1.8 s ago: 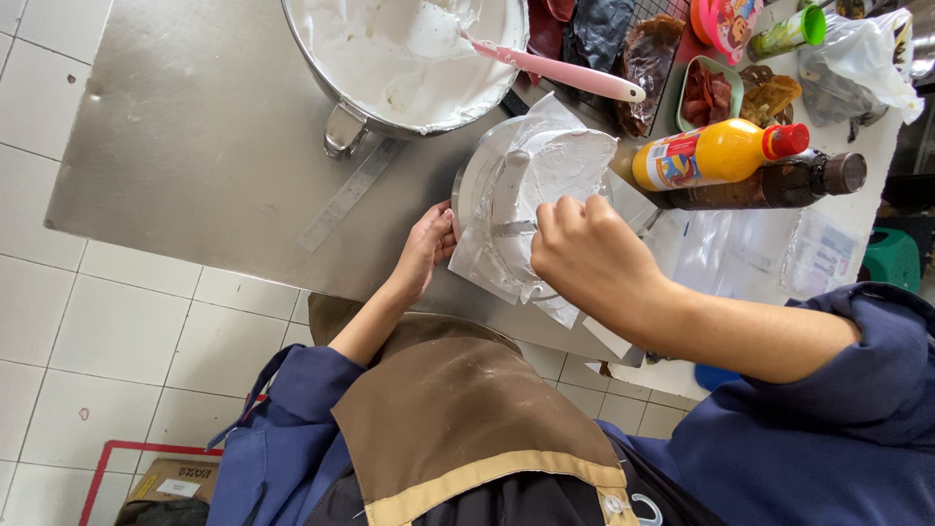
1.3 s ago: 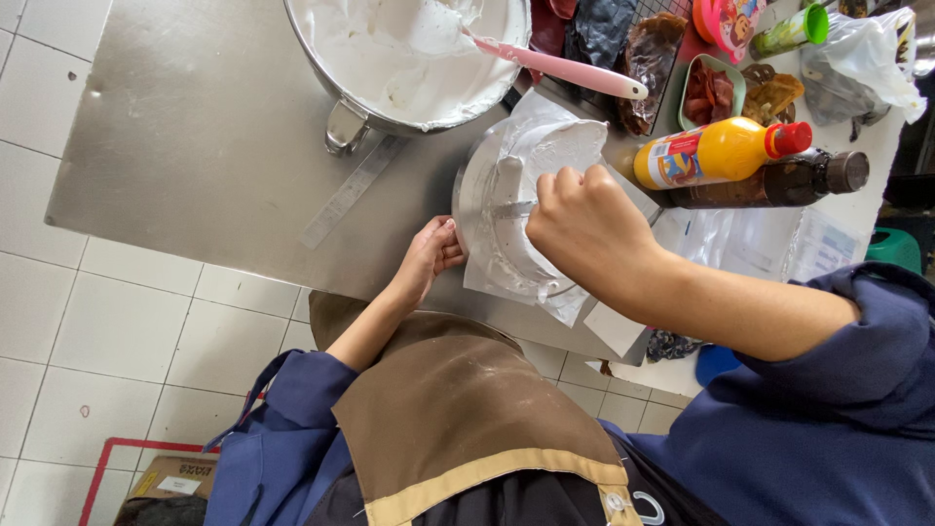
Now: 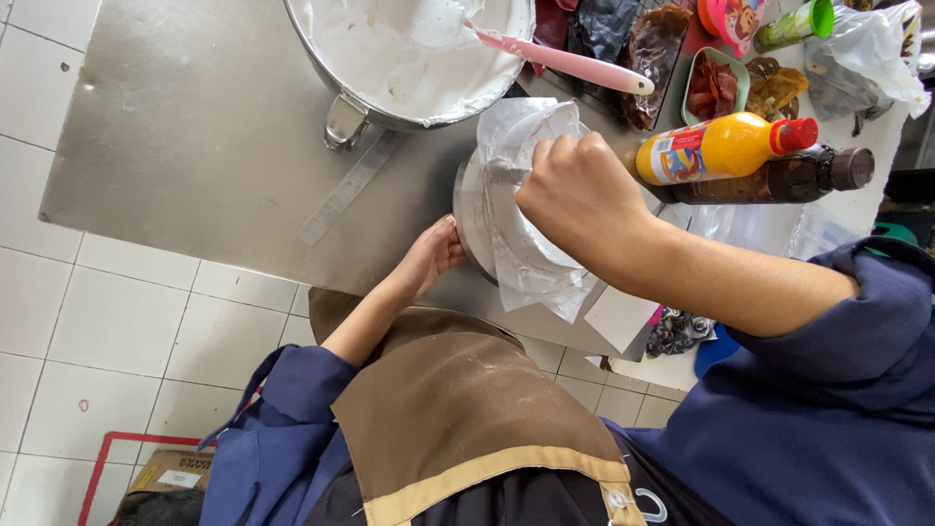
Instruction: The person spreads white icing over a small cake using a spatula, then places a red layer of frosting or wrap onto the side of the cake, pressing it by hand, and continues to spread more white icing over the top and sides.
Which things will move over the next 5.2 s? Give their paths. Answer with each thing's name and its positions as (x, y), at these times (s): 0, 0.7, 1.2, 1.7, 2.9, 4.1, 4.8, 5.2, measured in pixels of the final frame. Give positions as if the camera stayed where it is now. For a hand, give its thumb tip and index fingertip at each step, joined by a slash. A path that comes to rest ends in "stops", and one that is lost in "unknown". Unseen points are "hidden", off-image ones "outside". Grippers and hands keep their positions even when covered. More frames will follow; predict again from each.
blue-handled offset spatula: (508, 174) (504, 151) hidden hidden (476, 141) hidden hidden hidden
left hand: (451, 217)/(477, 222) (462, 248)/(482, 235) (478, 275)/(492, 269) (486, 290)/(495, 281) (451, 211)/(471, 222) stops
right hand: (566, 198)/(575, 198) (563, 165)/(571, 162) (566, 136)/(562, 131) (554, 98)/(553, 100) (531, 155)/(536, 158) (517, 149)/(520, 153) (514, 155)/(521, 158) (516, 147)/(521, 152)

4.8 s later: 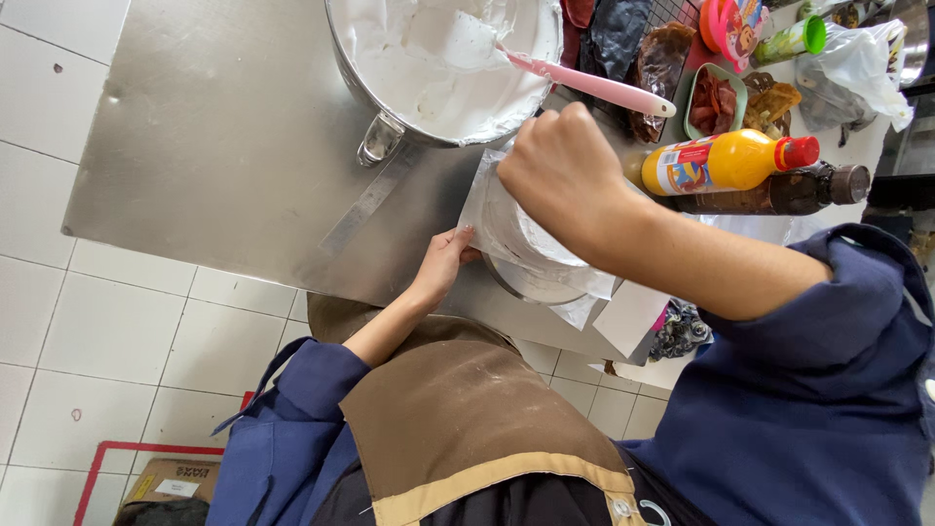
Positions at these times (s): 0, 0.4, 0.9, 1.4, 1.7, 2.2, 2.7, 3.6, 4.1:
blue-handled offset spatula: hidden hidden (510, 177) (512, 180) (514, 182) (515, 184) (576, 207) (669, 241) (623, 225)
half-round iced cake on liner sheet: (533, 234) (535, 235) (518, 235) (542, 228) (535, 236) (532, 198) (556, 205) (551, 232) (546, 210)
round metal cake turntable: (548, 240) (547, 241) (554, 215) (554, 232) (550, 236) (554, 214) (554, 216) (547, 245) (535, 232)
left hand: (468, 226)/(489, 234) (468, 226)/(489, 235) (469, 226)/(488, 237) (469, 227)/(489, 236) (469, 227)/(489, 236) (467, 225)/(487, 234) (463, 212)/(479, 228) (475, 247)/(494, 256) (454, 246)/(476, 253)
right hand: (547, 180)/(553, 183) (549, 173)/(554, 177) (551, 223)/(559, 221) (558, 160)/(563, 164) (551, 185)/(554, 191) (546, 231)/(556, 230) (560, 283)/(574, 277) (635, 252)/(636, 233) (580, 234)/(552, 253)

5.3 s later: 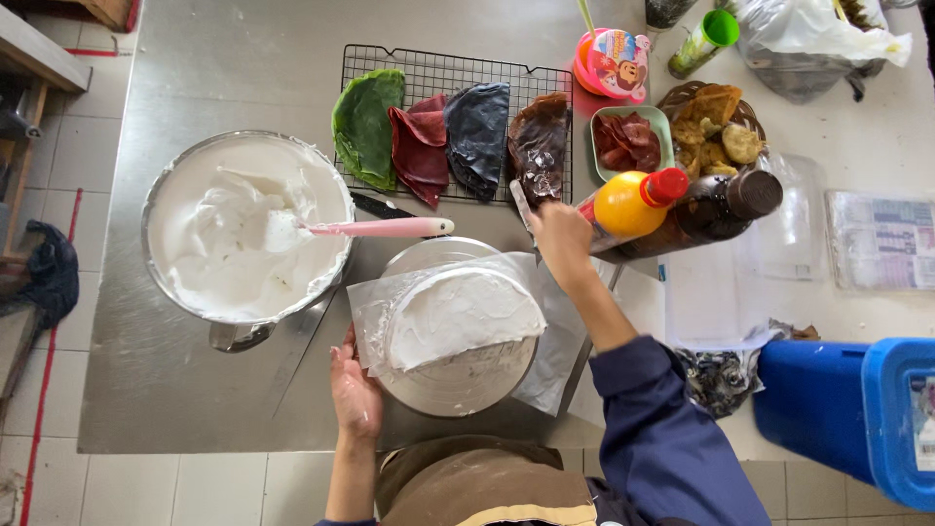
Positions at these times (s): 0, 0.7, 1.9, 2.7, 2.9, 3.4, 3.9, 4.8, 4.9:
blue-handled offset spatula: (524, 207) hidden hidden (537, 245) stops
red half-round crepe layer: (419, 148) (419, 148) (408, 136) (427, 82) (447, 66) (461, 73) (506, 142) (462, 329) (459, 331)
left hand: (332, 347)/(360, 319) (328, 335)/(355, 313) (338, 332)/(359, 314) (363, 342)/(359, 316) (373, 332)/(373, 306) (379, 317)/(386, 293) (386, 303)/(407, 253) (400, 331)/(392, 342) (394, 329)/(391, 340)
right hand: (527, 215)/(544, 221) (423, 141)/(425, 129) (420, 123)/(426, 118) (443, 56)/(446, 62) (462, 27)/(466, 45) (486, 25)/(476, 28) (545, 74)/(526, 72) (517, 286)/(517, 282) (515, 288)/(518, 284)

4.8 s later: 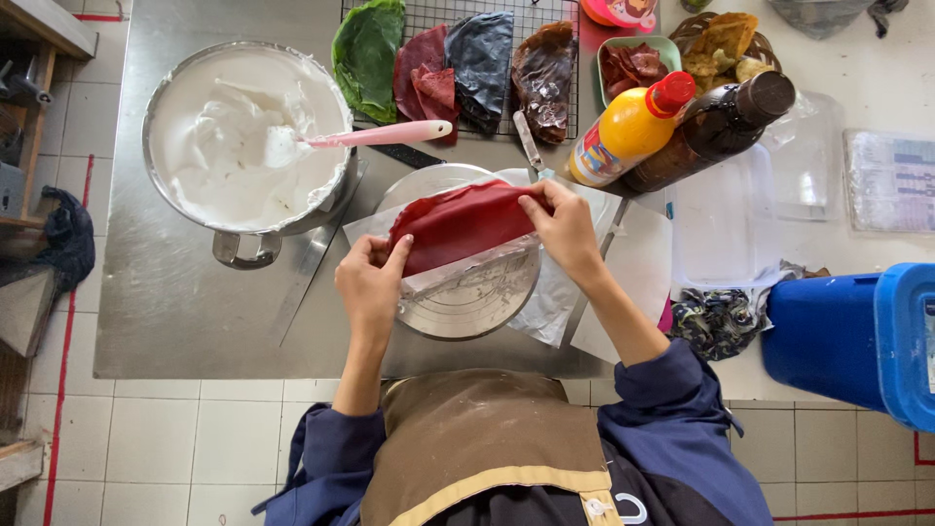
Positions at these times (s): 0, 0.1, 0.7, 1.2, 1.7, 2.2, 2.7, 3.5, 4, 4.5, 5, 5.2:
pink silicone spatula: (358, 137) (358, 137) (358, 137) (358, 137) (358, 137) (358, 137) (358, 137) (358, 137) (358, 137) (361, 131) (373, 103) (385, 104)
left hand: (403, 239)/(397, 252) (397, 236)/(396, 250) (400, 249)/(387, 267) (407, 251)/(387, 268) (413, 249)/(399, 229) (469, 277)/(441, 219) (461, 260)/(439, 208) (466, 275)/(434, 222) (439, 294)/(388, 247) (275, 237)/(210, 221) (258, 237)/(221, 220) (260, 238)/(224, 221)
right hand: (522, 198)/(523, 196) (521, 201)/(523, 198) (523, 212)/(535, 207) (525, 217)/(540, 208) (506, 229)/(503, 211) (460, 242)/(448, 202) (468, 232)/(457, 191) (484, 244)/(481, 201) (530, 205)/(543, 157) (405, 137)/(415, 121) (422, 100)/(437, 86) (417, 93)/(434, 85)

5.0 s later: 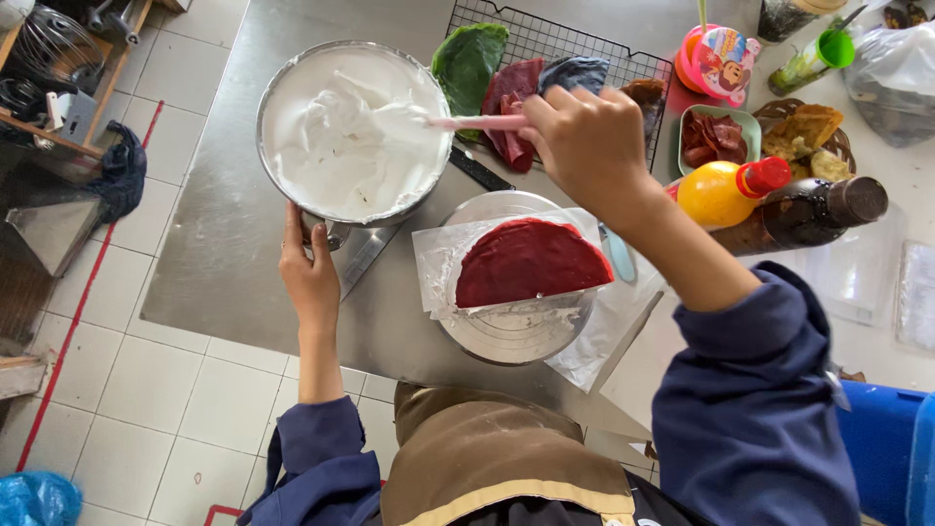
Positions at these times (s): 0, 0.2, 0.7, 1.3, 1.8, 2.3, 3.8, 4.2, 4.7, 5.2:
blue-handled offset spatula: (618, 253) (618, 253) (618, 253) (618, 253) (618, 253) (618, 253) (621, 265) (563, 302) (562, 319) (587, 289)
pink silicone spatula: (465, 123) (474, 125) (464, 143) (442, 173) (573, 270) (550, 338) (456, 150) stops
left hand: (320, 223)/(288, 199) (323, 224)/(291, 201) (320, 228)/(289, 202) (326, 224)/(291, 202) (408, 294)/(398, 271) (415, 298)/(427, 286) (411, 282)/(424, 278) (416, 274)/(428, 274) (420, 301)/(429, 290) (422, 312)/(427, 297)
right hand: (519, 131)/(537, 122) (518, 125)/(536, 121) (499, 137)/(513, 136) (519, 169)/(515, 178) (635, 313)/(630, 302) (604, 372)/(602, 366) (621, 283)/(624, 265) (564, 318)/(569, 306) (566, 332)/(564, 318) (588, 304)/(595, 296)

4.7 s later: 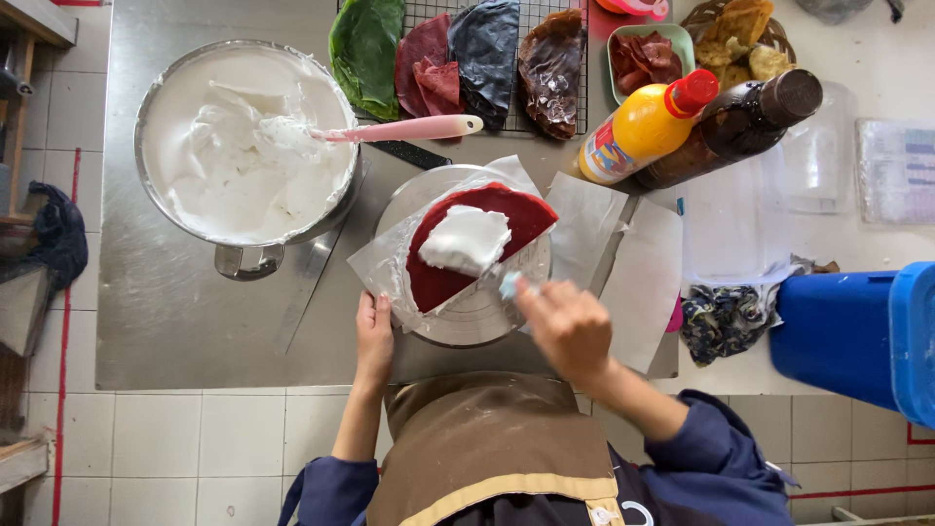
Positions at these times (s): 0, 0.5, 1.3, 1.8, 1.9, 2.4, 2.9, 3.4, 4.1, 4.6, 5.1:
blue-handled offset spatula: (508, 285) (531, 247) (532, 249) (545, 237) (547, 235) (511, 253) (488, 254) (495, 254) (478, 265) (496, 286) (510, 281)
left hand: (382, 294)/(391, 280) (388, 303)/(392, 287) (393, 309)/(393, 286) (396, 313)/(395, 292) (395, 314)/(395, 292) (397, 313)/(398, 294) (398, 314)/(398, 294) (398, 314)/(399, 294) (391, 304)/(391, 283) stops
right hand: (527, 294)/(521, 281) (547, 260)/(553, 251) (542, 263)/(548, 258) (559, 247)/(565, 243) (554, 246)/(564, 248) (528, 273)/(537, 266) (507, 268)/(511, 256) (511, 274)/(508, 254) (498, 275)/(501, 263) (513, 303)/(509, 284) (521, 301)/(528, 284)

